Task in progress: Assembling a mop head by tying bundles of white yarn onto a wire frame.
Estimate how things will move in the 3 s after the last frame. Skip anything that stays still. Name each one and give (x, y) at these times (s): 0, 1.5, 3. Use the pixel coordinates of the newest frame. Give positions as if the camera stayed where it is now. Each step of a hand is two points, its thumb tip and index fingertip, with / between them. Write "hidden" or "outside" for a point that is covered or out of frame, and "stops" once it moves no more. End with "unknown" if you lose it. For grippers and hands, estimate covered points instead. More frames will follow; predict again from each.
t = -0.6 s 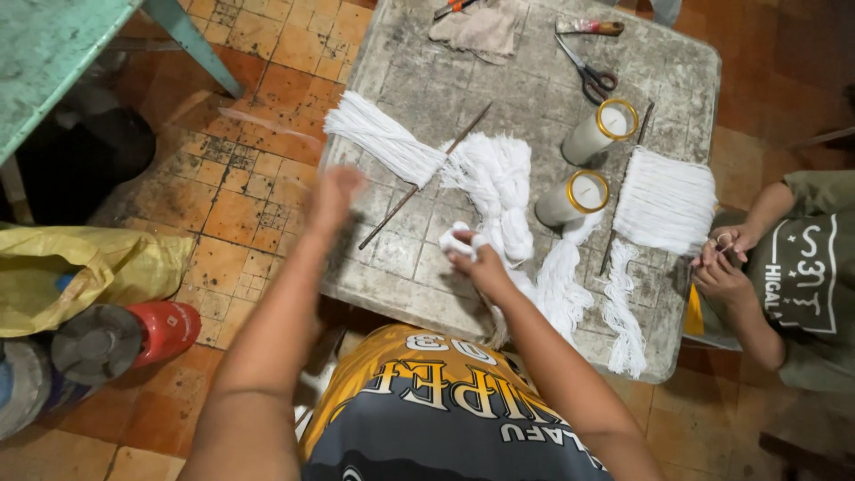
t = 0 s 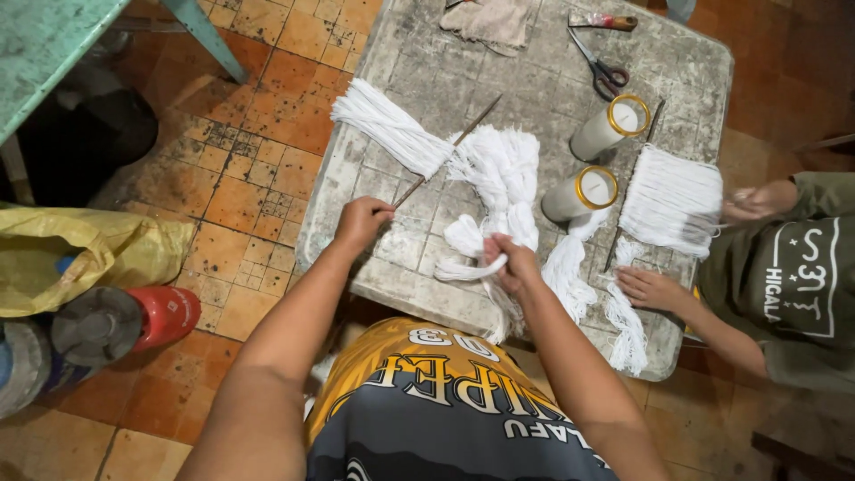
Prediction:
left hand: (393, 215)/(395, 208) (412, 198)/(407, 203) (494, 245)/(494, 234)
right hand: (497, 234)/(493, 237) (524, 231)/(523, 232) (481, 220)/(461, 213)

